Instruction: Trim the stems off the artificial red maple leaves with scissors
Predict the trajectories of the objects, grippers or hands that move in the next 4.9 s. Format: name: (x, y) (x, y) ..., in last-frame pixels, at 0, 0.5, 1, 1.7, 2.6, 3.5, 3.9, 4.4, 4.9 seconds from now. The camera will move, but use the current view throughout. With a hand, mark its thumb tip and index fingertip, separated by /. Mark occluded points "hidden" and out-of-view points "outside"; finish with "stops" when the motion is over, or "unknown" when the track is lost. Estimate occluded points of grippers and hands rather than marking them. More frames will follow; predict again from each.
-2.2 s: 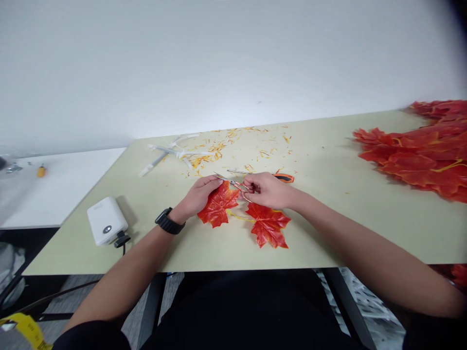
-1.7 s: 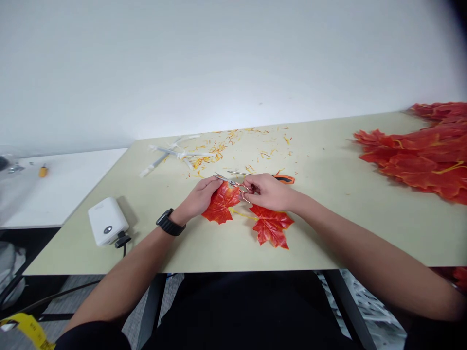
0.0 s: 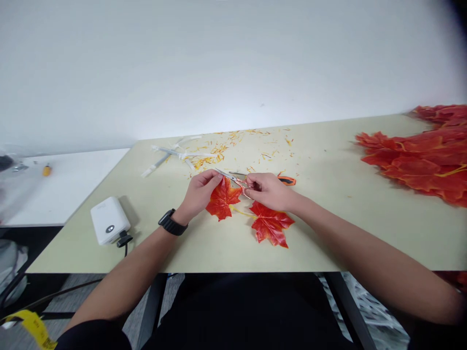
rose-gold metal scissors: (237, 181) (240, 178) (233, 184) (234, 182) (233, 183) (235, 178) (255, 163) (245, 166) (243, 168)
red two-leaf maple sprig: (245, 212) (244, 212) (241, 208) (242, 210) (241, 211) (241, 210) (242, 203) (241, 201) (239, 199)
left hand: (224, 174)/(222, 185) (221, 175)/(221, 184) (218, 172)/(218, 180) (219, 172)/(220, 180) (219, 173)/(219, 182) (218, 171)/(219, 180) (216, 169)/(217, 178) (213, 168)/(215, 177) (209, 167)/(211, 176)
right hand: (244, 191)/(257, 190) (246, 189)/(259, 187) (236, 193)/(251, 195) (238, 192)/(252, 194) (237, 193)/(253, 195) (241, 188)/(252, 193) (248, 168)/(258, 178) (245, 177)/(255, 182) (246, 179)/(255, 183)

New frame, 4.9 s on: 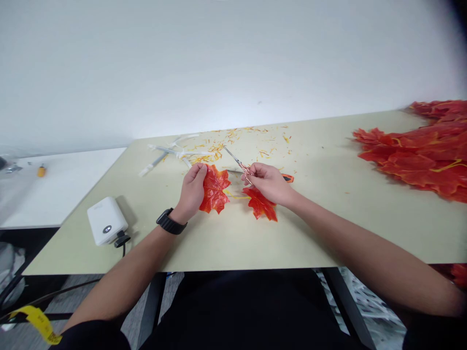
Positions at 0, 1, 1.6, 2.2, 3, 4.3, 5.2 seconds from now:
rose-gold metal scissors: (241, 165) (249, 157) (256, 153) (260, 148) (264, 145) (237, 178) outside
left hand: (206, 165)/(208, 175) (208, 165)/(208, 175) (210, 167)/(210, 174) (215, 171)/(217, 173) (212, 170)/(213, 170) (209, 165)/(207, 169) (200, 167)/(202, 165)
right hand: (244, 177)/(253, 180) (242, 170)/(254, 178) (248, 164)/(257, 172) (252, 158)/(260, 171) (256, 156)/(258, 170) (238, 191)/(245, 204) (454, 112)/(419, 120)

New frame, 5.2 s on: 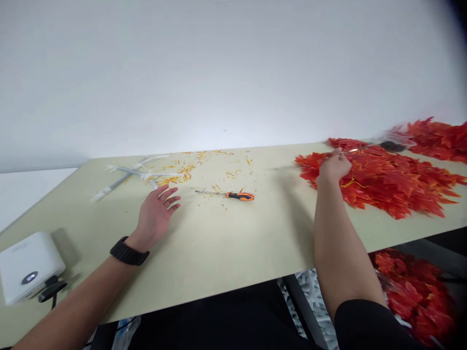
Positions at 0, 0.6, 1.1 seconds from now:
rose-gold metal scissors: (350, 152) (361, 151) (300, 136)
left hand: (166, 190)/(168, 188) (171, 190)/(172, 190) (180, 194)/(178, 191)
right hand: (341, 150)/(326, 154) (347, 160)/(337, 161) (287, 145)/(278, 152)

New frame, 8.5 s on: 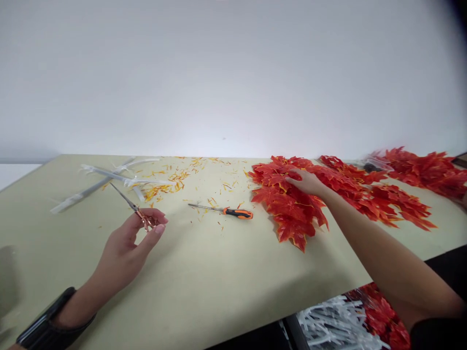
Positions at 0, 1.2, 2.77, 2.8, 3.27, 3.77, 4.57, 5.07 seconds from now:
rose-gold metal scissors: (138, 212) (149, 214) (159, 216) (159, 216) (160, 216) (160, 216) (158, 206) (153, 198)
red two-leaf maple sprig with yellow edges: hidden (272, 156) (307, 160) (308, 158) (260, 176) (285, 181) (279, 159) (222, 217)
pile of red maple leaves: hidden (287, 200) (286, 197) (286, 197) (285, 198) (302, 191) (308, 194) (308, 194)
left hand: (162, 223)/(161, 220) (171, 228)/(168, 225) (178, 232)/(174, 229) (178, 232)/(174, 229) (179, 232)/(174, 230) (178, 232)/(174, 229) (177, 223)/(162, 227) (163, 213)/(156, 215)

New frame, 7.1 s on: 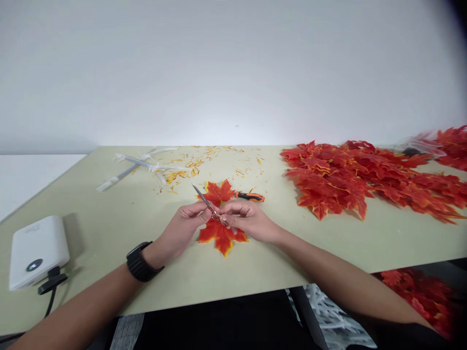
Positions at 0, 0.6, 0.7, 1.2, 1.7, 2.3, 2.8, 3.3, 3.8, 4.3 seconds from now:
rose-gold metal scissors: (212, 209) (243, 176) (247, 178) (241, 183) (240, 187) (231, 190) (233, 188) (236, 185) (238, 186) (221, 197)
red two-leaf maple sprig with yellow edges: (220, 218) (223, 214) (222, 215) (220, 215) (219, 219) (219, 224) (225, 226) (223, 225) (219, 229) (213, 234)
left hand: (214, 210)/(217, 215) (223, 222)/(226, 207) (228, 233)/(233, 215) (232, 237)/(236, 233) (220, 217)/(226, 209) (224, 225)/(229, 214) (216, 212)/(218, 199) (210, 199)/(207, 201) (207, 198)/(208, 195) (208, 198)/(210, 200)
right hand: (221, 219)/(219, 221) (235, 191)/(239, 199) (241, 184)/(240, 191) (236, 188)/(235, 196) (234, 191)/(235, 201) (224, 195)/(224, 202) (226, 193)/(227, 200) (229, 189)/(226, 199) (232, 196)/(242, 204) (225, 210)/(237, 210)

